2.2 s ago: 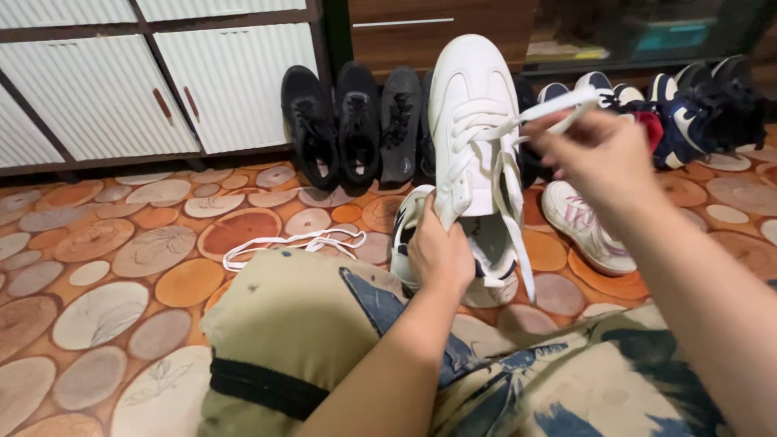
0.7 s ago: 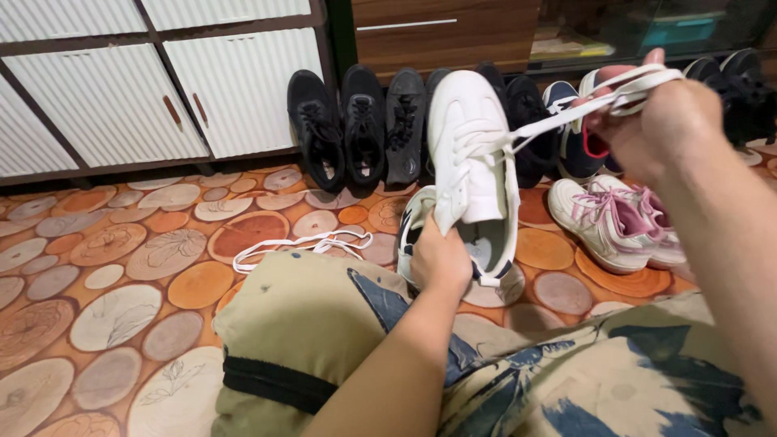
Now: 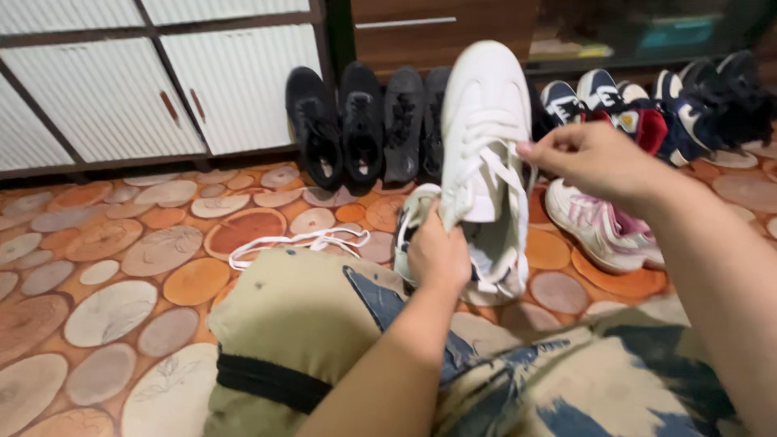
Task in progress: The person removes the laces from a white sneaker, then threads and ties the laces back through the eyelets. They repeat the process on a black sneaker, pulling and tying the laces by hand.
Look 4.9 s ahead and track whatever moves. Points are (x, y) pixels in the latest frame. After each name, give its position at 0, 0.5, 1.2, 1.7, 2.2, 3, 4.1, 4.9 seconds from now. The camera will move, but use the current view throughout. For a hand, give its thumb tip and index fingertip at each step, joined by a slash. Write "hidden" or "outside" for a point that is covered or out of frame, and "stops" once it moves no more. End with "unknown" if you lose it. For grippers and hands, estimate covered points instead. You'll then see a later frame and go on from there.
white sneaker with lace: (486, 168) (467, 163) (503, 169) (530, 169) (493, 199) (485, 202) stops
white shoelace: (500, 164) (526, 216) (517, 168) (532, 209) (508, 222) (494, 207) (489, 206) (470, 201)
left hand: (455, 227)/(443, 195) (444, 222)/(435, 197) (461, 224)/(451, 188) (524, 200)/(507, 209) (464, 206)/(458, 179) (458, 213)/(453, 179) (461, 210)/(454, 178) (452, 210)/(445, 183)
right hand: (526, 155)/(538, 172) (605, 85)/(581, 99) (521, 168)/(539, 158) (553, 177)/(556, 189) (504, 195)/(522, 186) (486, 179)/(477, 162) (483, 176)/(480, 166) (467, 172)/(482, 164)

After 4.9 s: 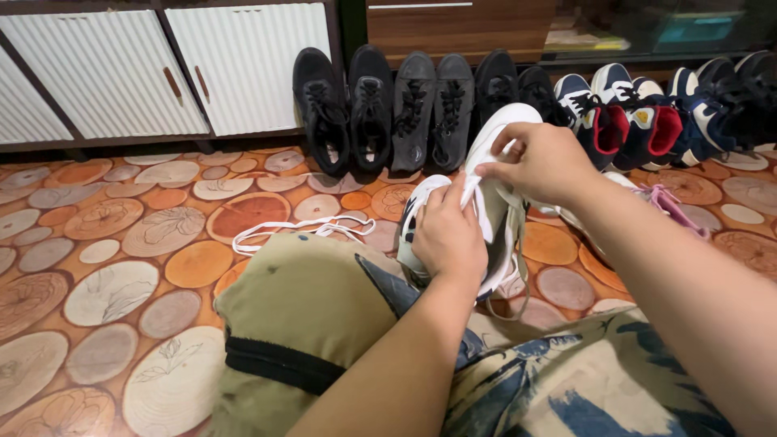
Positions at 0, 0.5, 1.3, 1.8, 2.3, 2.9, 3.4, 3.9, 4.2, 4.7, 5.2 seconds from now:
white sneaker with lace: (498, 197) (507, 195) (494, 187) (499, 188) (511, 195) (505, 200) (501, 203) (509, 197) (455, 194) (481, 186) (553, 178)
white shoelace: (488, 194) (524, 156) (514, 185) (505, 164) (544, 171) (517, 204) (526, 207) (524, 206) (535, 236) (498, 181) (568, 176)
left hand: (470, 203)/(463, 175) (466, 196)/(458, 180) (484, 191)/(468, 169) (479, 200)/(452, 181) (480, 198)/(462, 185) (483, 207)/(463, 186) (481, 210)/(461, 191) (484, 209)/(467, 183) (430, 196)/(420, 187) (455, 189)/(442, 177) (558, 211)/(529, 161)
right hand: (487, 165)/(502, 157) (578, 110)/(574, 116) (501, 152)/(510, 137) (535, 127)/(541, 134) (593, 137)/(578, 145) (502, 150)/(503, 165) (528, 159)/(520, 168) (499, 150)/(505, 173) (626, 55)/(642, 77) (516, 199)/(528, 200) (555, 225)/(555, 224)

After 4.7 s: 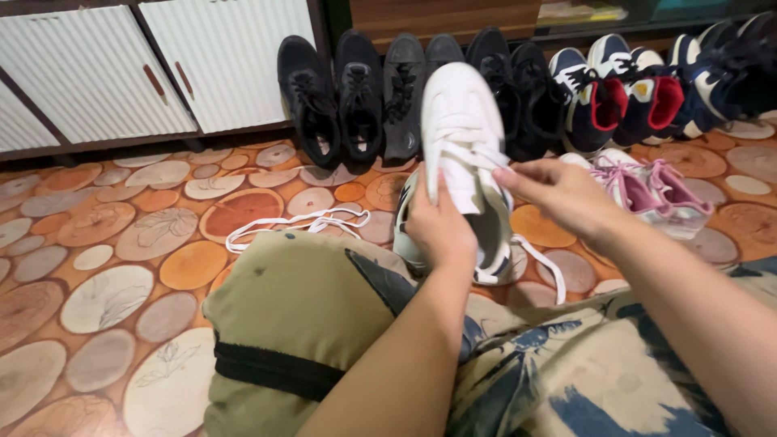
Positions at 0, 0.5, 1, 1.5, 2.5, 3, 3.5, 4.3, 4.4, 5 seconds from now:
white sneaker with lace: (466, 170) (539, 158) (514, 188) (519, 188) (503, 183) (498, 187) (493, 189) (504, 184) stops
white shoelace: (483, 164) (554, 156) (533, 184) (529, 194) (511, 182) (515, 195) (518, 204) (522, 190) (514, 185) (512, 185)
left hand: (439, 175)/(426, 163) (544, 193)/(513, 142) (509, 168)/(505, 167) (510, 176)/(505, 175) (529, 202)/(482, 148) (504, 220)/(444, 140) (507, 213)/(431, 139) (505, 217)/(446, 136) (497, 208)/(433, 136) (502, 204)/(442, 135)
right hand: (502, 182)/(515, 182) (543, 206)/(543, 206) (543, 221)/(551, 208) (528, 230)/(556, 190) (521, 191)/(525, 172) (510, 195)/(530, 198) (546, 192)/(556, 169) (511, 195)/(522, 191) (536, 173)/(548, 166) (503, 197)/(511, 184)

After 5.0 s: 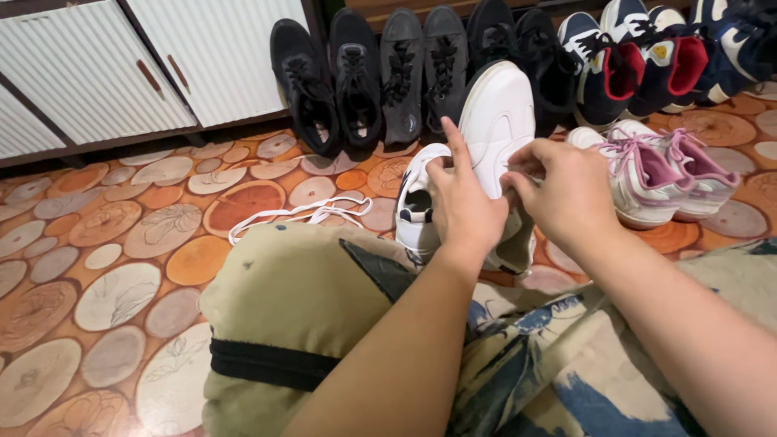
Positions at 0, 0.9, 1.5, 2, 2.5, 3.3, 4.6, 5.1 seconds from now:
white sneaker with lace: (499, 168) (492, 167) (486, 169) (464, 173) (486, 172) (481, 171) (495, 166) (513, 170)
white shoelace: (512, 168) (508, 177) (517, 168) (523, 159) (494, 168) (498, 170) (546, 182) (545, 164)
left hand: (504, 188)/(437, 117) (498, 189)/(431, 117) (495, 187)/(420, 122) (482, 183)/(394, 137) (498, 189)/(422, 129) (499, 190)/(417, 133) (492, 186)/(456, 144) (433, 171)/(386, 182)
right hand: (503, 180)/(512, 166) (503, 184)/(518, 173) (528, 143)/(531, 148) (601, 155)/(600, 150) (492, 183)/(504, 173) (513, 168)/(525, 156) (538, 143)/(526, 149) (541, 200)/(549, 186)

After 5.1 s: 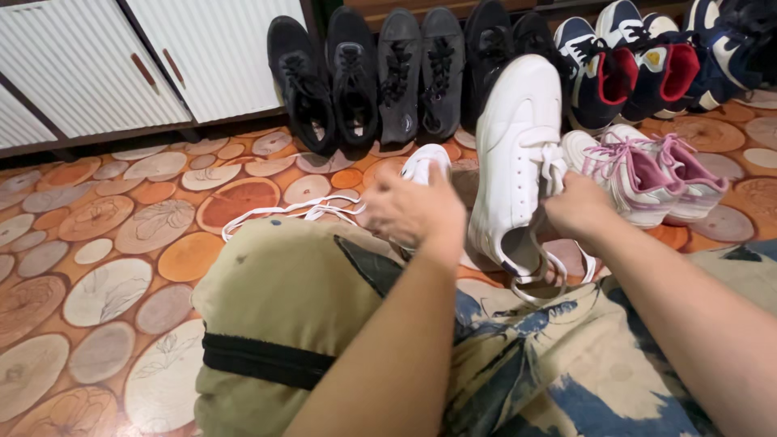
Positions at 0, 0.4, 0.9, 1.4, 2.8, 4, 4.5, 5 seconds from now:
white sneaker with lace: (516, 170) (524, 179) (509, 189) (504, 196) (501, 197) (504, 194) (505, 196) (510, 196)
white shoelace: (549, 164) (558, 164) (541, 169) (519, 171) (515, 177) (525, 162) (518, 161) (530, 161)
white sneaker without lace: (425, 176) (443, 182) (454, 204) (455, 183) stops
left hand: (437, 168)/(389, 178) (422, 196)/(397, 196) (444, 172)/(433, 165) (498, 170)/(499, 155) (511, 160)/(504, 158) (512, 144)/(515, 161) (505, 133)/(498, 161) (514, 151)/(511, 152)
right hand: (544, 200)/(552, 186) (557, 208)/(549, 201) (543, 210)/(540, 209) (523, 183)/(546, 180) (516, 176)/(542, 180) (506, 194)/(534, 171) (509, 190)/(535, 175) (546, 149)/(530, 161)

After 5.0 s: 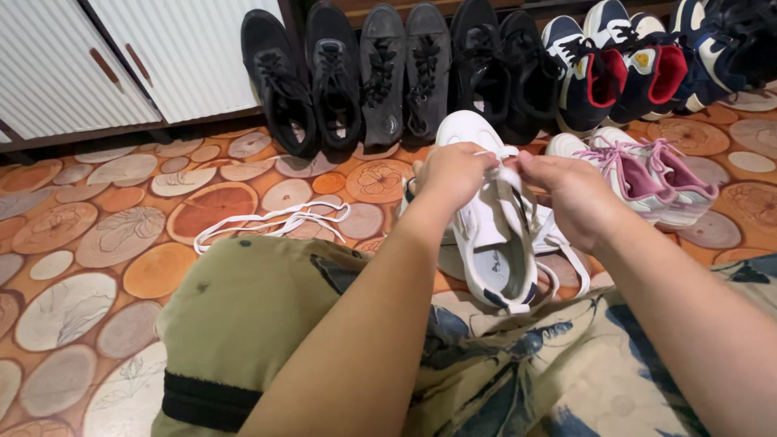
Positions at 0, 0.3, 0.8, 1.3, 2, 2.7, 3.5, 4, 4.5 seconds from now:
white sneaker with lace: (488, 209) (479, 212) (495, 203) (492, 204) (486, 205) (480, 210) (478, 207) (465, 212) (481, 213)
white shoelace: (507, 172) (492, 180) (504, 164) (516, 148) (501, 169) (517, 195) (522, 193) (550, 190) (506, 205)
left hand: (490, 162)/(488, 162) (493, 156)/(499, 166) (495, 134)/(490, 148) (488, 195)/(436, 172) (479, 202)/(441, 169) (471, 200)/(434, 173) (473, 195)/(429, 177) (456, 198)/(416, 185) (450, 161)/(426, 141)
right hand: (523, 161)/(507, 172) (494, 185)/(506, 179) (506, 175)/(519, 163) (550, 123)/(551, 125) (526, 163)/(530, 163) (505, 174)/(515, 171) (520, 166)/(523, 170) outside/(746, 10) (522, 184)/(506, 160)

